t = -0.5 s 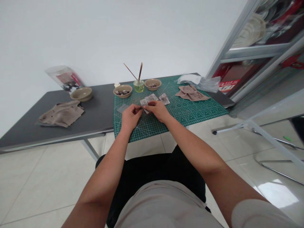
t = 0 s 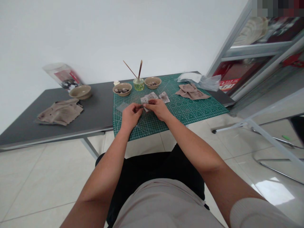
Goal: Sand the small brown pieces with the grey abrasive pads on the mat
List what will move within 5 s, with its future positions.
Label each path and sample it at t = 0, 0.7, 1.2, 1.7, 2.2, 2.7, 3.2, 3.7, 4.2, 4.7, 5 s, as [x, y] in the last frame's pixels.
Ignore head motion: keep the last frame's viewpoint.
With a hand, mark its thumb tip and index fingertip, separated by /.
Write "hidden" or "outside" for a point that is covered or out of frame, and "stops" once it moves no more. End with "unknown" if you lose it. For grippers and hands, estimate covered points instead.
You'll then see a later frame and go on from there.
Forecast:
grey abrasive pad: [145, 103] [147, 101] [145, 101] [144, 102] [145, 99] [143, 104] [143, 107] [144, 109] [144, 111] stops
small brown piece: [141, 106] [138, 104] [141, 106] [141, 107] [138, 106] [134, 102] [134, 103] [140, 108] [141, 109] stops
left hand: [142, 109]/[142, 108] [140, 107]/[138, 103] [140, 108]/[142, 106] [139, 110]/[140, 109] [138, 109]/[138, 107] [131, 102]/[131, 103] [132, 102]/[132, 104] [141, 108]/[140, 108] [139, 110]/[142, 110] [142, 113]/[142, 112] [142, 113]/[143, 111]
right hand: [143, 105]/[145, 106] [144, 104]/[145, 101] [143, 105]/[143, 105] [142, 107]/[143, 107] [143, 102]/[146, 99] [143, 105]/[145, 104] [144, 103]/[147, 103] [143, 110]/[140, 106] [145, 111]/[143, 108] stops

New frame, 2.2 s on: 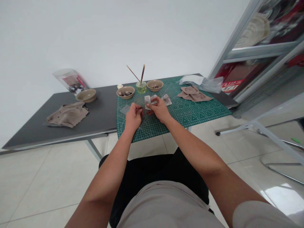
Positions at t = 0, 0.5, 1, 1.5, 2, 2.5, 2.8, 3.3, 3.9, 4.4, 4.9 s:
grey abrasive pad: [148, 102] [145, 106] [146, 109] [147, 111] [146, 114] stops
left hand: [141, 111]/[141, 110] [135, 105]/[134, 106] [135, 105]/[135, 106] [143, 110]/[143, 111] [142, 113]/[145, 112] [144, 115]/[145, 114] [145, 116]/[145, 114] [144, 115]/[145, 114] [141, 114]/[145, 110] stops
right hand: [145, 105]/[149, 102] [145, 107]/[148, 107] [147, 106]/[150, 106] [146, 113]/[143, 108] [147, 114]/[146, 111] [149, 115]/[147, 115] [149, 115]/[146, 113] [148, 117]/[146, 117] [147, 117]/[146, 117] [146, 118]/[145, 119] [147, 116]/[146, 116]

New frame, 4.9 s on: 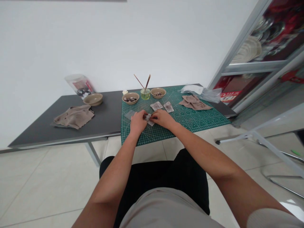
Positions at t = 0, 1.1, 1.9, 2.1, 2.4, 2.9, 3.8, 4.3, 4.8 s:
grey abrasive pad: [149, 119] [148, 117] [149, 117] [148, 117] [148, 117] [147, 117] [154, 112] [152, 111] [154, 106]
right hand: [150, 121]/[149, 121] [148, 122]/[147, 123] [149, 122]/[149, 123] [149, 121]/[149, 121] [148, 121]/[148, 121] [148, 121]/[146, 118] [155, 112]/[155, 111] stops

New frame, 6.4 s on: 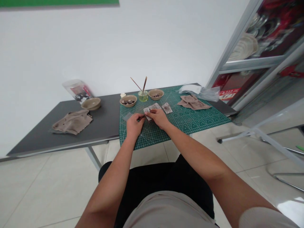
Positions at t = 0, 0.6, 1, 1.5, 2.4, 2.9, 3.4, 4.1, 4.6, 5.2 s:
right hand: [144, 113]/[147, 117] [145, 115]/[148, 118] [146, 112]/[148, 115] [148, 111]/[149, 109] [144, 114]/[146, 116] [144, 114]/[146, 116] [145, 112]/[147, 115] [144, 115]/[147, 115] [145, 116]/[150, 115] [145, 114]/[150, 113]

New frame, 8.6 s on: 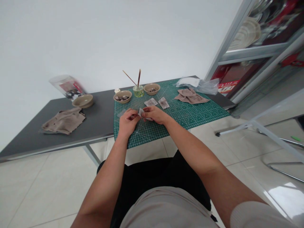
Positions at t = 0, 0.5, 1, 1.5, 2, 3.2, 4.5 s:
grey abrasive pad: [141, 113] [142, 113] [141, 110] [142, 111] [145, 107] [141, 114] [142, 114]
left hand: [139, 117]/[139, 116] [140, 117]/[138, 117] [136, 113]/[132, 114] [136, 114]/[133, 114] [139, 115]/[138, 116] [136, 113]/[136, 110] [139, 118]/[141, 113]
right hand: [141, 115]/[141, 117] [140, 115]/[142, 117] [141, 109]/[143, 109] [141, 108]/[146, 109] [144, 108]/[147, 110] [142, 115]/[142, 113] [144, 117]/[143, 119]

